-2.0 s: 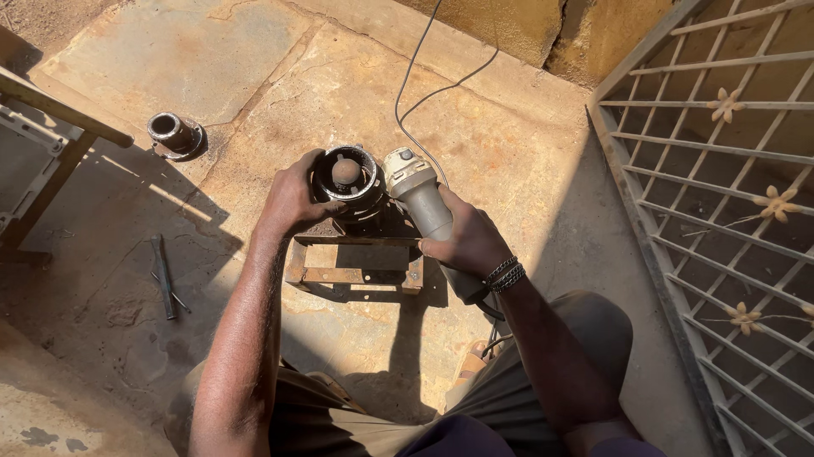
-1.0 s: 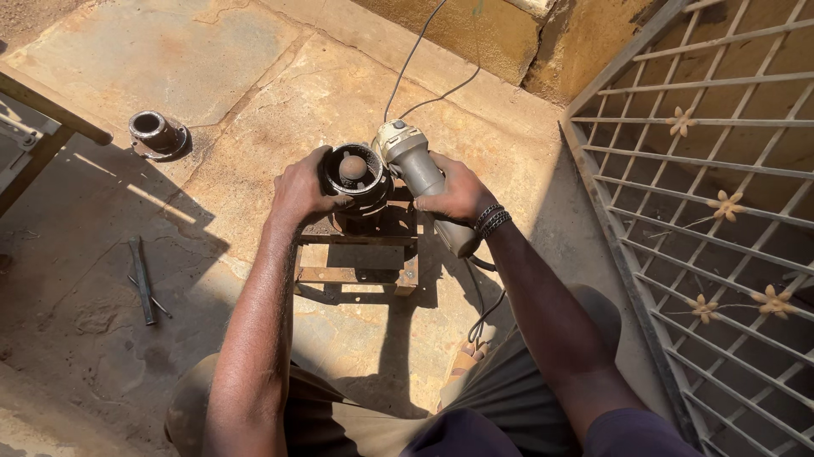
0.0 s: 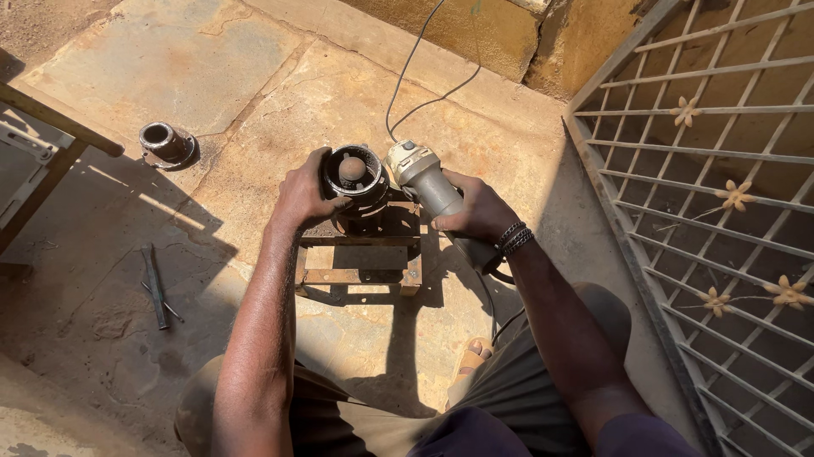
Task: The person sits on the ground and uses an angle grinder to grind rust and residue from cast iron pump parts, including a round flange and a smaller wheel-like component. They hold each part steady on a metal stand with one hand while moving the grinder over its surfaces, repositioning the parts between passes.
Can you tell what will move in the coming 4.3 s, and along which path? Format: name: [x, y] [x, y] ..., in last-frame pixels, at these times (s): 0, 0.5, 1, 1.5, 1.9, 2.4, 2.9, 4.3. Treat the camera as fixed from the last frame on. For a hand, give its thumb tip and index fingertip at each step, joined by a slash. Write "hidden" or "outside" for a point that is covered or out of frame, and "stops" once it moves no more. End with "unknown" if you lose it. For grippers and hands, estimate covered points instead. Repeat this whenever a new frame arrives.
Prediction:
grey corded angle grinder: [438, 197] [438, 204] [484, 189] [487, 188] [481, 188] [477, 186] [478, 190] [485, 207]
wheel-like cast iron pump part: [354, 174] [357, 172] [362, 170] [347, 144] [324, 130] [323, 150] [343, 165] [234, 275]
left hand: [348, 204]/[325, 149] [345, 203]/[326, 154] [385, 184]/[352, 143] [345, 127]/[310, 116] [275, 133]/[326, 97] [287, 137]/[342, 108] [299, 124]/[347, 113] [235, 268]/[234, 274]
right hand: [436, 229]/[434, 175] [437, 233]/[437, 186] [479, 200]/[476, 179] [487, 192]/[480, 181] [481, 189]/[471, 182] [478, 187]/[468, 178] [478, 190]/[468, 183] [485, 203]/[475, 208]

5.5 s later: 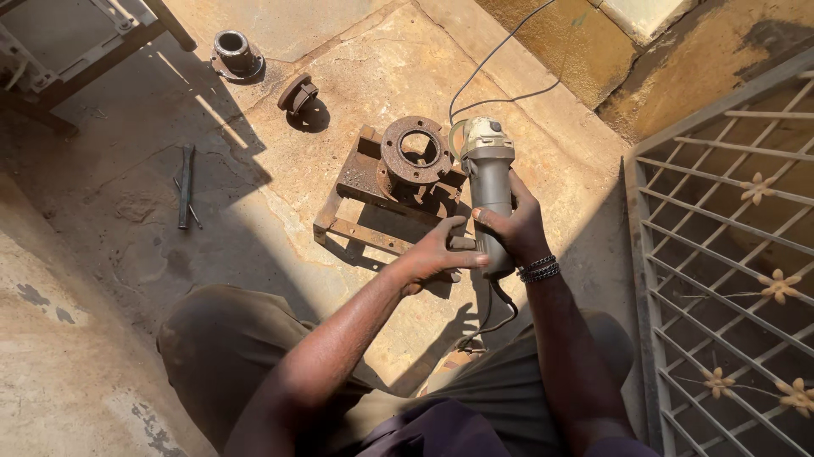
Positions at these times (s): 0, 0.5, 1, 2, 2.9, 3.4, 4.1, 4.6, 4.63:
grey corded angle grinder: [490, 190] [480, 188] [479, 190] [463, 196] [466, 201] [497, 191] [501, 190] [502, 197] [502, 198]
left hand: [482, 260]/[465, 220] [510, 259]/[500, 223] [515, 258]/[501, 222] [496, 265]/[484, 229] [488, 269]/[472, 229] [515, 253]/[495, 215] [521, 251]/[494, 214] [524, 265]/[491, 221] [523, 266]/[489, 221]
right hand: [475, 212]/[493, 170] [467, 219]/[490, 162] [469, 220]/[490, 164] [451, 220]/[473, 162] [448, 220]/[479, 166] [480, 205]/[499, 167] [483, 203]/[505, 162] [484, 216]/[506, 169] [484, 217]/[505, 170]

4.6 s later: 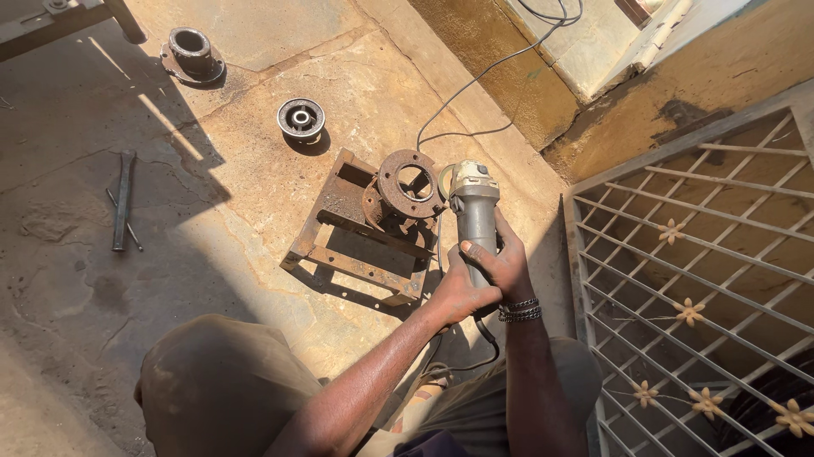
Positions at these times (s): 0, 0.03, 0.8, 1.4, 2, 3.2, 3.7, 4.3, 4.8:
grey corded angle grinder: [476, 228] [476, 229] [464, 212] [466, 213] [455, 208] [449, 203] [446, 206] [447, 212] [453, 218]
left hand: [496, 293]/[460, 249] [495, 294]/[458, 249] [481, 271]/[455, 231] [482, 270]/[457, 234] [475, 267]/[444, 226] [475, 269]/[436, 223] [484, 267]/[446, 226] [491, 275]/[461, 234] [497, 284]/[474, 245]
right hand: [463, 247]/[480, 203] [462, 248]/[479, 203] [450, 224]/[478, 186] [451, 222]/[472, 188] [442, 220]/[466, 184] [437, 225]/[461, 180] [435, 231]/[455, 178] [442, 241]/[457, 187] [449, 248]/[463, 192]

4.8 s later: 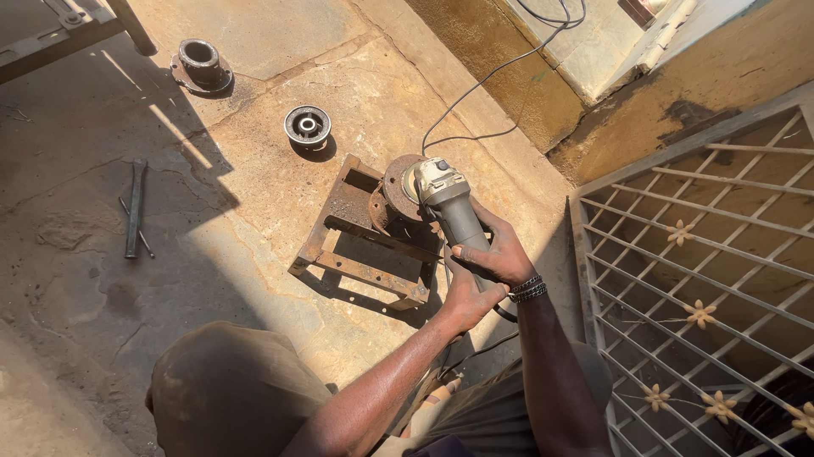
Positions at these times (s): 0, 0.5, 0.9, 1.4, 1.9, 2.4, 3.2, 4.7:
grey corded angle grinder: [459, 222] [456, 224] [458, 233] [456, 233] [478, 238] [475, 242] [484, 249] [483, 242]
left hand: [505, 288]/[480, 249] [502, 290]/[460, 244] [504, 297]/[469, 250] [488, 304]/[444, 246] [376, 237]/[344, 167] [378, 229]/[365, 174] [387, 227]/[388, 196] [376, 226]/[380, 202]
right hand: [456, 251]/[469, 196] [451, 254]/[463, 199] [455, 261]/[467, 206] [449, 254]/[443, 227] [467, 253]/[468, 234] [468, 248]/[463, 231] [474, 250]/[471, 241] [472, 253]/[472, 239]

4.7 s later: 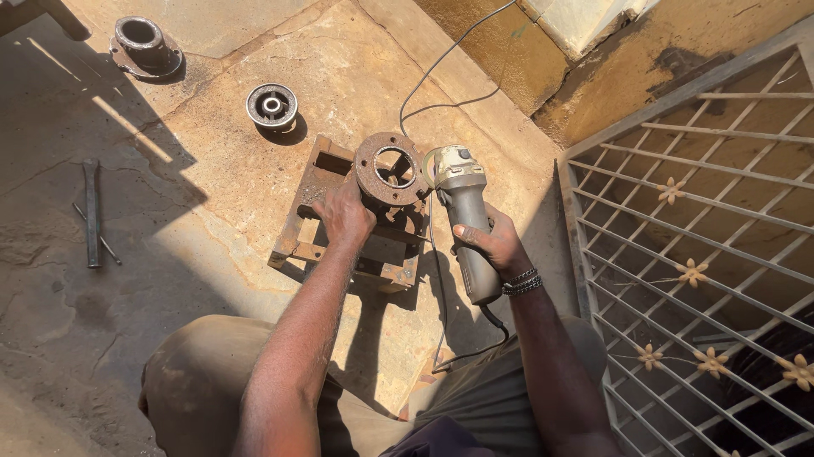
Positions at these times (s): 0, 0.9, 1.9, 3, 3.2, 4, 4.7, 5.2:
grey corded angle grinder: [468, 218] [460, 225] [456, 204] [453, 194] [453, 191] [462, 201] [461, 191] [457, 185]
right hand: [457, 230]/[458, 215] [450, 237]/[447, 216] [442, 214]/[442, 194] [442, 200]/[443, 186] [443, 198]/[445, 187] [452, 207]/[451, 196] [442, 198]/[452, 190] [439, 193]/[446, 184]

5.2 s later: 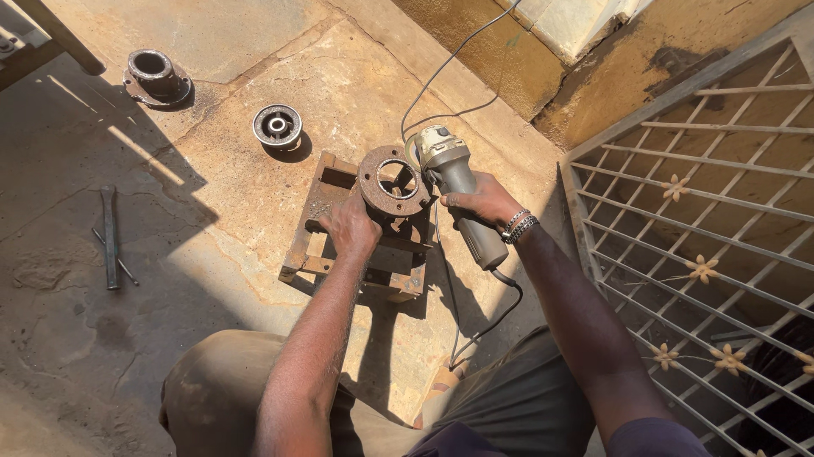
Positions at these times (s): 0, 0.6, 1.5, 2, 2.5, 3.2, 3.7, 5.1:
grey corded angle grinder: [460, 193] [460, 193] [462, 225] [481, 238] [483, 224] [478, 221] [458, 226] [460, 236]
rusty round flanged pump housing: [394, 180] [392, 182] [386, 180] [370, 177] [342, 179] [343, 181] [368, 178] [386, 178]
left hand: [365, 221]/[363, 196] [362, 221]/[360, 194] [361, 223]/[355, 189] [378, 240]/[330, 187] [367, 205]/[306, 201] [352, 226]/[325, 175] [382, 207]/[339, 158] [402, 205]/[357, 153]
right hand: [443, 201]/[449, 193] [442, 204]/[453, 193] [443, 235]/[451, 221] [467, 242]/[465, 232] [472, 229]/[467, 224] [465, 231]/[463, 221] [446, 238]/[447, 223] [442, 242]/[448, 227]

